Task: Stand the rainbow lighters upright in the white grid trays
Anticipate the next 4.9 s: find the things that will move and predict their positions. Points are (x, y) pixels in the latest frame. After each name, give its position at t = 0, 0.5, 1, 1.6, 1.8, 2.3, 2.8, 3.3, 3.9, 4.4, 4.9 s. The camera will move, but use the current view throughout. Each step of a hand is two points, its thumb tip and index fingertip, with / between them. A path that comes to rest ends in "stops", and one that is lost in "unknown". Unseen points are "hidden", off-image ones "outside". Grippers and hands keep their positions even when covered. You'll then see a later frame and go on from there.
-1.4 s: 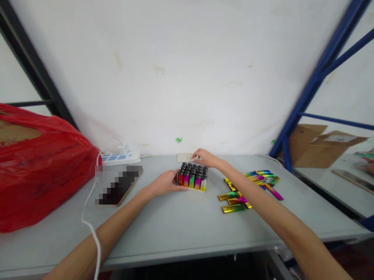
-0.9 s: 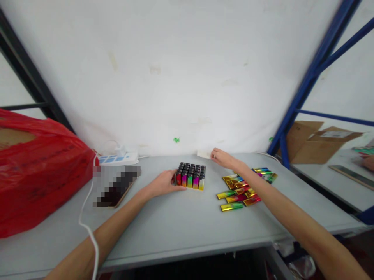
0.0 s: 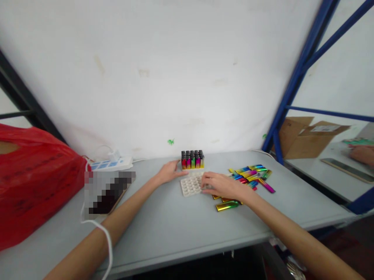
gold rainbow lighter: (235, 172) (235, 170) (222, 171) (204, 161) (202, 164) (203, 165) (190, 176) (186, 175) stops
blue-gold rainbow lighter: (256, 167) (256, 167) (256, 167) (256, 167) (256, 167) (256, 167) (256, 167) (256, 167) (256, 167) (256, 154) (217, 152)
left hand: (188, 172)/(182, 164) (188, 200)/(184, 182) (188, 197)/(183, 183) (191, 194)/(186, 181) (190, 195)/(186, 182) (190, 196)/(186, 182) (190, 197)/(186, 184) (190, 196)/(184, 187) (189, 194)/(185, 183) (189, 194)/(185, 182) (188, 193)/(186, 180)
right hand: (204, 189)/(204, 189) (229, 174)/(227, 173) (223, 174)/(224, 173) (202, 151)/(201, 158) (199, 156)/(200, 166) (199, 157)/(203, 170) (186, 172)/(187, 170) (185, 177)/(184, 171) (260, 168)/(253, 164) (256, 154)/(254, 158) (216, 142)/(215, 150)

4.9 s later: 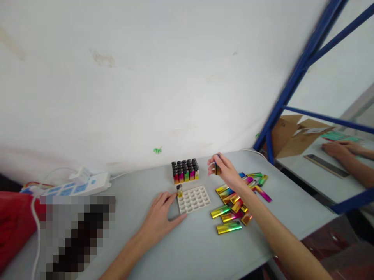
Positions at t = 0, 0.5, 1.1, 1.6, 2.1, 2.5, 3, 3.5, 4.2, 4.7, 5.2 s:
blue-gold rainbow lighter: (216, 167) (206, 173) (188, 189) (181, 196) (181, 196) (179, 197) (180, 191) stops
magenta-gold rainbow lighter: (263, 194) (263, 194) (263, 194) (263, 194) (263, 194) (263, 194) (263, 194) (263, 194) (271, 189) (221, 169) (200, 184)
left hand: (184, 213)/(180, 196) (185, 212)/(180, 195) (187, 213)/(180, 198) (187, 213)/(179, 202) (186, 212)/(178, 202) (186, 211)/(177, 204) (186, 210)/(178, 200) (186, 210)/(178, 199) (186, 210)/(178, 200) (187, 211)/(178, 199) (187, 211)/(179, 197)
right hand: (215, 156)/(212, 163) (201, 166)/(207, 180) (185, 192)/(184, 188) (180, 199)/(177, 195) (178, 199)/(175, 194) (177, 200)/(175, 195) (181, 194)/(184, 193) (249, 178)/(239, 171) (267, 190)/(266, 184) (222, 165)/(215, 164) (190, 181)/(198, 190)

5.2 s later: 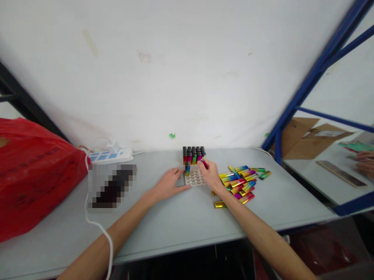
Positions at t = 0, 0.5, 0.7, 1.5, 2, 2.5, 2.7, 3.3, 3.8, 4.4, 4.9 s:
magenta-gold rainbow lighter: (205, 164) (193, 174) (191, 173) (187, 172) stops
green-gold rainbow lighter: (265, 175) (265, 175) (265, 175) (265, 175) hidden hidden hidden (238, 159) (214, 149) (205, 166) (197, 172)
pile of rainbow lighters: (240, 184) (240, 184) (240, 184) (240, 184) (240, 184) (235, 185) (230, 187) (233, 188) stops
right hand: (197, 160)/(202, 170) (189, 171)/(192, 177) (188, 171)/(192, 176) (200, 169)/(203, 170) (260, 172)/(256, 167) (242, 166)/(239, 163) (234, 167)/(232, 163) (235, 159)/(236, 160) (216, 144)/(212, 145) (202, 157)/(206, 171) (195, 165)/(191, 170)

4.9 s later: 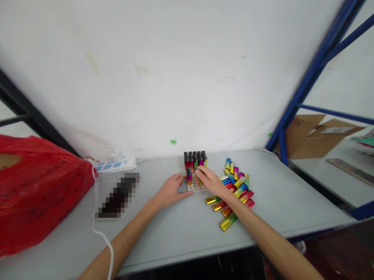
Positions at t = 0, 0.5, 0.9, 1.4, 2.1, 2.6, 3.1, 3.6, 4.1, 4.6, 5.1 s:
green-gold rainbow lighter: (199, 178) (190, 181) (190, 182) (190, 182) (190, 182) (190, 182) (190, 182) hidden hidden hidden hidden
blue-gold rainbow lighter: (228, 164) (228, 164) (228, 164) (227, 163) (214, 169) (209, 175) (193, 190) (189, 188) (189, 188) (186, 190) (186, 190)
gold rainbow lighter: hidden hidden hidden hidden hidden hidden hidden hidden hidden (226, 176) (216, 164)
right hand: (196, 171)/(193, 176) (191, 180)/(189, 180) (197, 171)/(203, 175) (227, 165)/(228, 155) (213, 157)/(213, 160) (203, 169)/(208, 178) (195, 176)/(197, 183) (191, 183)/(195, 187) (192, 185)/(199, 185) (223, 178)/(222, 178) (217, 160)/(218, 163)

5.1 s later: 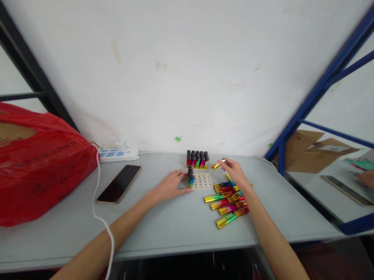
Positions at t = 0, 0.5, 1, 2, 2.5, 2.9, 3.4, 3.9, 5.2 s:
gold rainbow lighter: (218, 164) (215, 168) (214, 168) (195, 173) (194, 174) (194, 174) (194, 174) (194, 174) hidden
gold rainbow lighter: (234, 173) (234, 173) (234, 173) (234, 173) (231, 169) (225, 161) (210, 174) (201, 178) (194, 175)
right hand: (219, 161)/(218, 165) (213, 160)/(213, 168) (208, 165)/(213, 174) (197, 174)/(197, 174) (232, 171)/(230, 165) (222, 161)/(220, 160) (203, 171)/(209, 180) (199, 173)/(203, 181) (228, 220)/(220, 213)

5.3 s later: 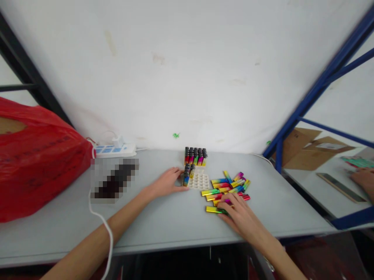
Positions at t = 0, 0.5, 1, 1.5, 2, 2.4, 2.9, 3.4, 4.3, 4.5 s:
green-gold rainbow lighter: (216, 210) (217, 162) (207, 166) (209, 169) (198, 175) (191, 175) stops
blue-gold rainbow lighter: (220, 181) (220, 181) hidden hidden hidden hidden (220, 180) (221, 163) (211, 171) (206, 170)
right hand: (220, 213)/(216, 209) (217, 161)/(216, 160) (207, 157)/(204, 165) (203, 163)/(207, 173) (196, 167)/(200, 176) (190, 175)/(193, 176) (219, 179)/(218, 177) (219, 162)/(218, 162) (205, 167)/(209, 177) (201, 169)/(203, 177)

